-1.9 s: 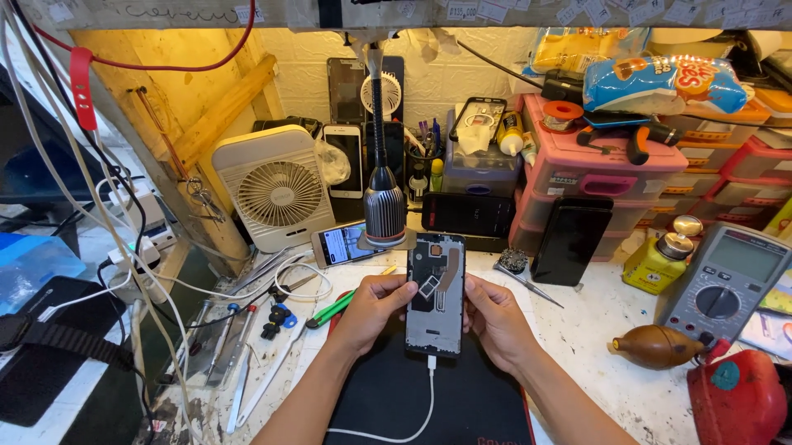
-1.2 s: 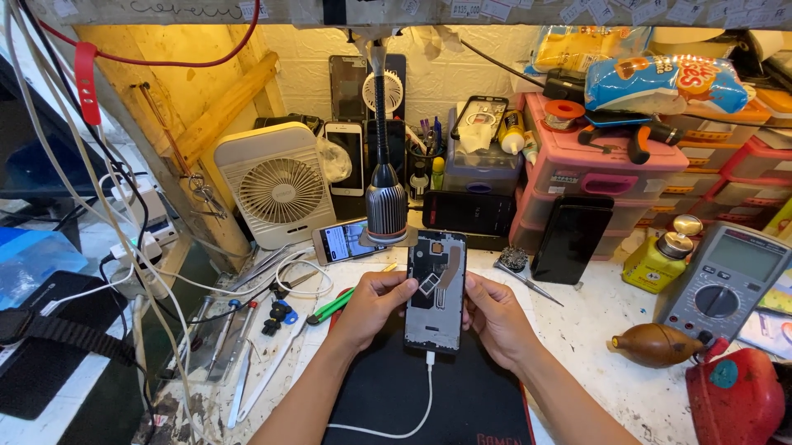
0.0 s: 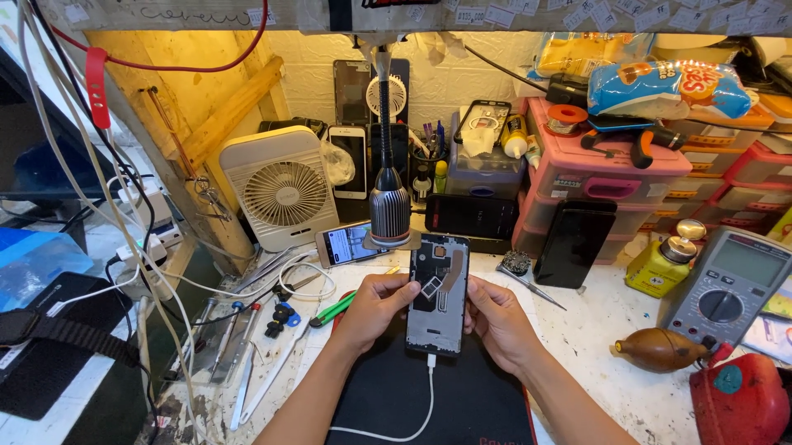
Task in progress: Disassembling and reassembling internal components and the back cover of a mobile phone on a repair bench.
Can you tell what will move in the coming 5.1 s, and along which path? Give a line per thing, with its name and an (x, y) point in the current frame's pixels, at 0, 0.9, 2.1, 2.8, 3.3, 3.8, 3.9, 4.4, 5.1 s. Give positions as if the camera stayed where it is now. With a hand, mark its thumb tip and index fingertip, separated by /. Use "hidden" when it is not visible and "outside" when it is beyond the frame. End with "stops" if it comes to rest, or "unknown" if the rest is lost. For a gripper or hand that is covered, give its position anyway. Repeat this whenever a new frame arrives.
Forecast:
right hand: (470, 285)/(450, 289) (470, 284)/(448, 287) (469, 285)/(449, 288) (469, 284)/(451, 289) (465, 282)/(445, 294) (463, 282)/(462, 297) stops

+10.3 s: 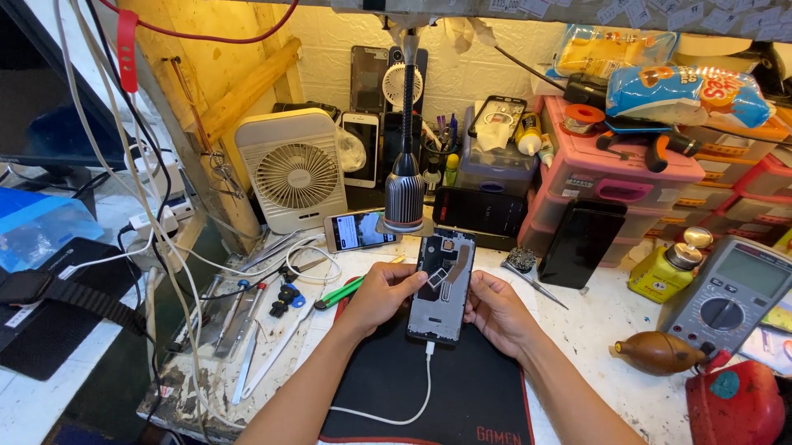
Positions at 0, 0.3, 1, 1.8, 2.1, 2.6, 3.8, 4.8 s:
left hand: (429, 275)/(435, 278) (426, 273)/(432, 283) (423, 273)/(434, 282) (420, 274)/(429, 293) (421, 272)/(428, 296) (416, 277)/(419, 299) (425, 277)/(423, 295) (410, 264)/(406, 290)
right hand: (470, 272)/(469, 290) (471, 276)/(470, 290) (468, 276)/(465, 290) (467, 276)/(466, 291) (468, 277)/(466, 291) (469, 276)/(459, 287) (468, 276)/(459, 285) (466, 268)/(452, 270)

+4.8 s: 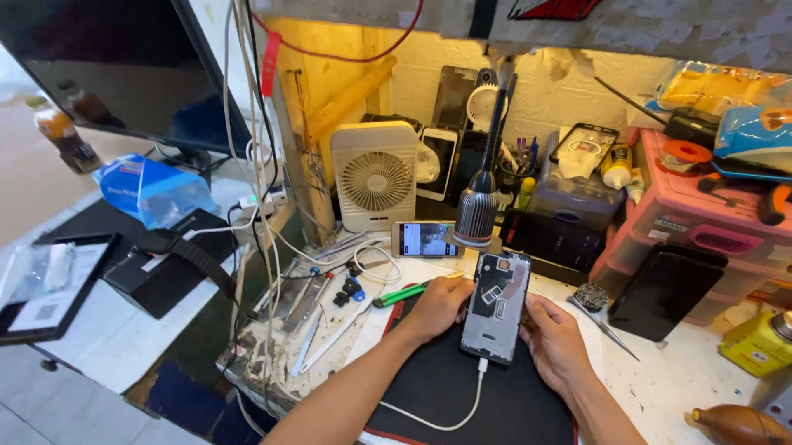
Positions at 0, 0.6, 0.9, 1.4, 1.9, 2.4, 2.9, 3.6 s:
smartphone with back cover removed: (494, 307) (498, 290) (492, 286) (485, 282) (495, 285) (506, 282) (492, 288) (456, 304)
left hand: (472, 283)/(464, 307) (486, 263)/(493, 276) (475, 259)/(486, 275) (464, 249)/(459, 278) (469, 255)/(465, 279) (466, 258)/(463, 277) (476, 265)/(466, 286) (439, 233)/(485, 261)
right hand: (529, 298)/(513, 297) (533, 291)/(516, 285) (517, 300)/(497, 319) (504, 311)/(491, 332) (531, 294)/(503, 320) (540, 292)/(524, 316) (516, 295)/(519, 279) (475, 322)/(485, 303)

